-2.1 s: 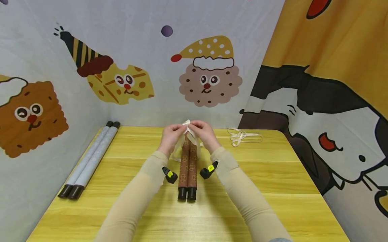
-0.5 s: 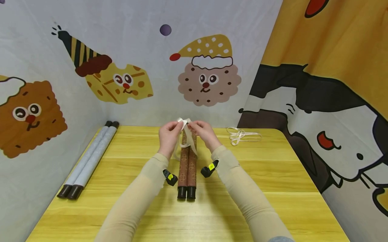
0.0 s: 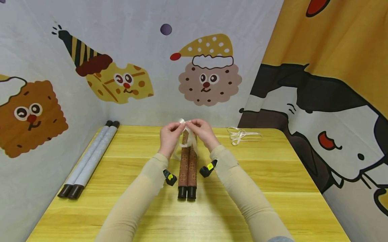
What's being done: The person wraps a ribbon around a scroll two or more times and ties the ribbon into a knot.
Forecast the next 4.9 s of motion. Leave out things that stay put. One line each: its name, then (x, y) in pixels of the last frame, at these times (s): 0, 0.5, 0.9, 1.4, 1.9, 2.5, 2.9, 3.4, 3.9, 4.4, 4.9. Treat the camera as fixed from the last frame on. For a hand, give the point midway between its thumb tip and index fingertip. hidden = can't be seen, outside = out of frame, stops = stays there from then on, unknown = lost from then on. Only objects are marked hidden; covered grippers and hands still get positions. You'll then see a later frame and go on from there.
cream satin ribbon: (187, 130) (188, 129) (187, 128) (188, 128) (188, 127) (190, 129) (189, 130) (190, 132) (190, 139) (188, 149) (189, 151)
left hand: (185, 125) (186, 126) (181, 130) (190, 140) (191, 138) (187, 143) (183, 143) (181, 145) (179, 151) (180, 157) (185, 157)
right hand: (188, 124) (188, 124) (189, 123) (190, 123) (190, 123) (194, 125) (195, 126) (197, 130) (199, 142) (197, 141) (193, 152)

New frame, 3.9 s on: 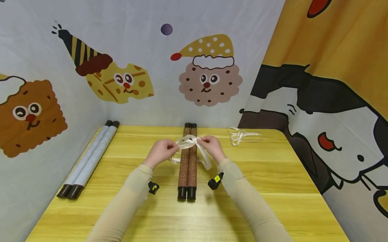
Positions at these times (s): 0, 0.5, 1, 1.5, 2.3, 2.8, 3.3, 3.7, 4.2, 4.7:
cream satin ribbon: (190, 140) (189, 149) (189, 152) (189, 153) (191, 154) (193, 154) (193, 155) (195, 153) (191, 142) (190, 154)
left hand: (179, 151) (180, 157) (186, 158) (187, 157) (186, 141) (185, 142) (185, 144) (178, 140) (154, 131) (130, 138)
right hand: (199, 142) (197, 141) (193, 152) (192, 153) (193, 154) (195, 154) (195, 155) (200, 150) (228, 139) (253, 147)

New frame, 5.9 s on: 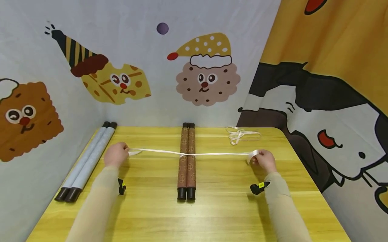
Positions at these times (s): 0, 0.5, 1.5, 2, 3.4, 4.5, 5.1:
left hand: (128, 151) (130, 144) (172, 155) (172, 158) (180, 149) (190, 153) (187, 157)

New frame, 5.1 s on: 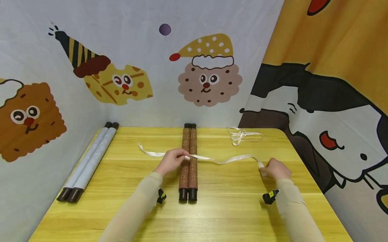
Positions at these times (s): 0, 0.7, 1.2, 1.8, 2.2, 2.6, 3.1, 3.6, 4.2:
right hand: (266, 172) (256, 141) (222, 119) (189, 106) (180, 123) (177, 134) (180, 133) (188, 141) (187, 157)

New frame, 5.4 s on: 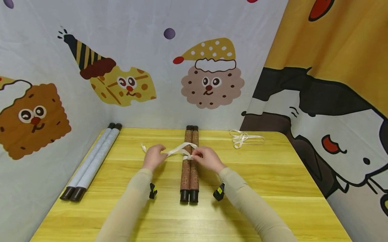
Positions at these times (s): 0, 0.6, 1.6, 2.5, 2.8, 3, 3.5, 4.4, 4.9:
left hand: (167, 152) (164, 157) (141, 129) (168, 141) (184, 150) (192, 157) (204, 167) (191, 156) (189, 148)
right hand: (193, 158) (193, 154) (193, 150) stops

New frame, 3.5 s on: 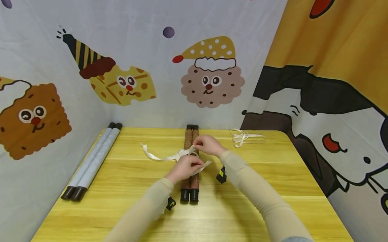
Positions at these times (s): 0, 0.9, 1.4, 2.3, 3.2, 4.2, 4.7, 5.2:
left hand: (204, 167) (191, 156) (189, 148) (189, 148) (186, 150) (184, 164) stops
right hand: (194, 148) (193, 147) (192, 147) (191, 148) (195, 172) (224, 169) (232, 170) (222, 170)

